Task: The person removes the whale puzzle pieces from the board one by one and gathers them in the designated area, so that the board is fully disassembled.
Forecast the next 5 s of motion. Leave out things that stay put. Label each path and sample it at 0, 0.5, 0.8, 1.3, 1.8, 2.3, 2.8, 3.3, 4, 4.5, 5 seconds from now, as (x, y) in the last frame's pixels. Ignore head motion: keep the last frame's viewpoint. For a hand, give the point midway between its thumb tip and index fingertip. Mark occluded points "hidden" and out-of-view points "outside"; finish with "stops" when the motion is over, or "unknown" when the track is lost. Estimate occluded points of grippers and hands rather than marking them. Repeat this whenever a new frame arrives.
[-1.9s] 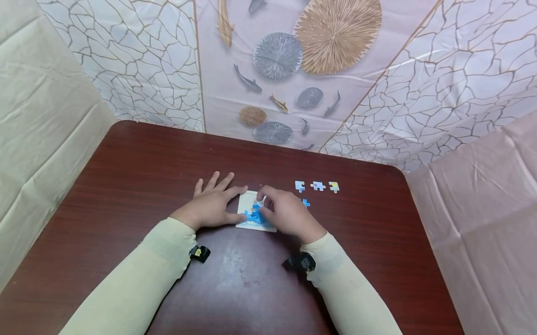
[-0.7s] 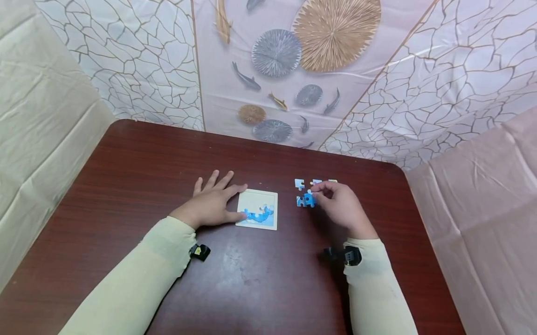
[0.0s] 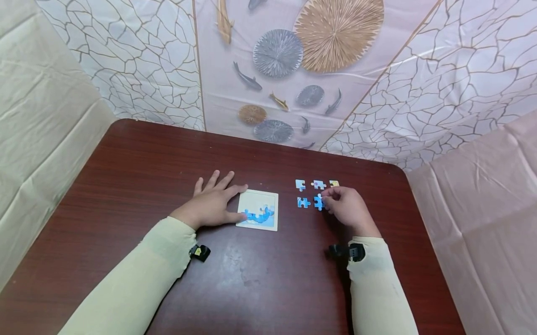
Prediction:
right hand: (327, 197) (326, 197) (326, 197) (323, 193) (285, 201) (270, 210) (270, 212) (270, 212) stops

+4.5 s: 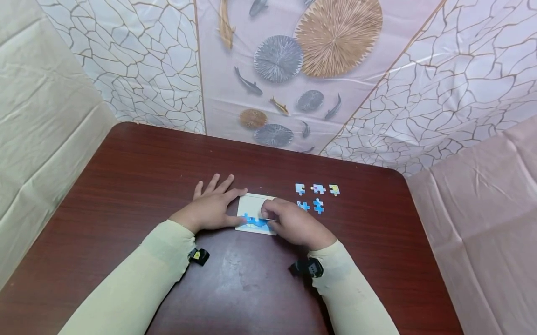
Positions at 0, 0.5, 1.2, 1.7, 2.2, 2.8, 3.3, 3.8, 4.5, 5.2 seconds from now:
pale blue and white edge puzzle piece: (267, 217) (266, 217) (306, 196) (336, 197) (337, 205) stops
right hand: (274, 219) (273, 218) (312, 195) (345, 194) (346, 201) (345, 203) (344, 204) (344, 204) (340, 200) (263, 213)

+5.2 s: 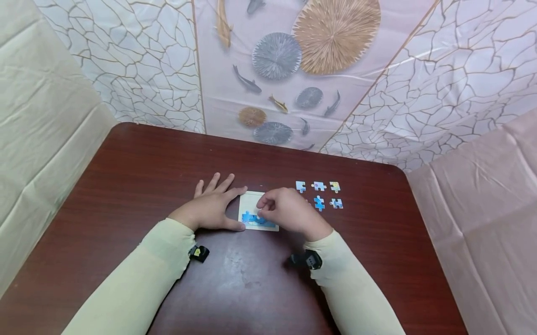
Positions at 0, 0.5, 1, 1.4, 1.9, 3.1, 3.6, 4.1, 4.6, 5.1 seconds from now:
blue corner puzzle piece: (247, 219) (247, 219) (247, 218) (247, 217) (251, 220) (306, 223) (306, 218) stops
right hand: (264, 211) (255, 214) (253, 216) (253, 216) (259, 218) (311, 218) (312, 214) (312, 214) (309, 210) (276, 216)

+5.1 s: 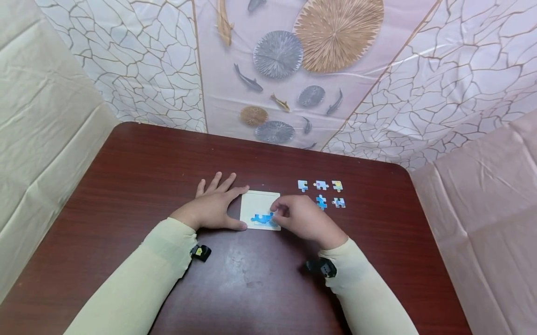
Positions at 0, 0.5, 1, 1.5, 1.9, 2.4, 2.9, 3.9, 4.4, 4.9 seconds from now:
blue whale-belly edge puzzle piece: (260, 220) (260, 220) (259, 219) (260, 219) (262, 220) (299, 210) (324, 210) (323, 219) stops
right hand: (278, 215) (266, 216) (263, 218) (264, 219) (267, 220) (306, 212) (332, 208) (331, 214) (331, 215) (284, 219)

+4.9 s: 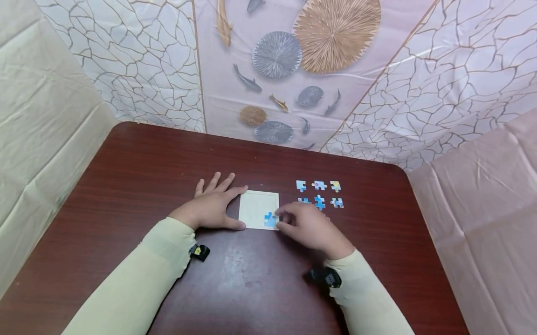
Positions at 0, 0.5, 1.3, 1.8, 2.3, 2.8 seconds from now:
light blue corner puzzle piece: (270, 221) (270, 221) (274, 219) (321, 217) (343, 218) (343, 218)
right hand: (283, 219) (272, 220) (280, 219) (330, 213) (349, 212) (348, 212)

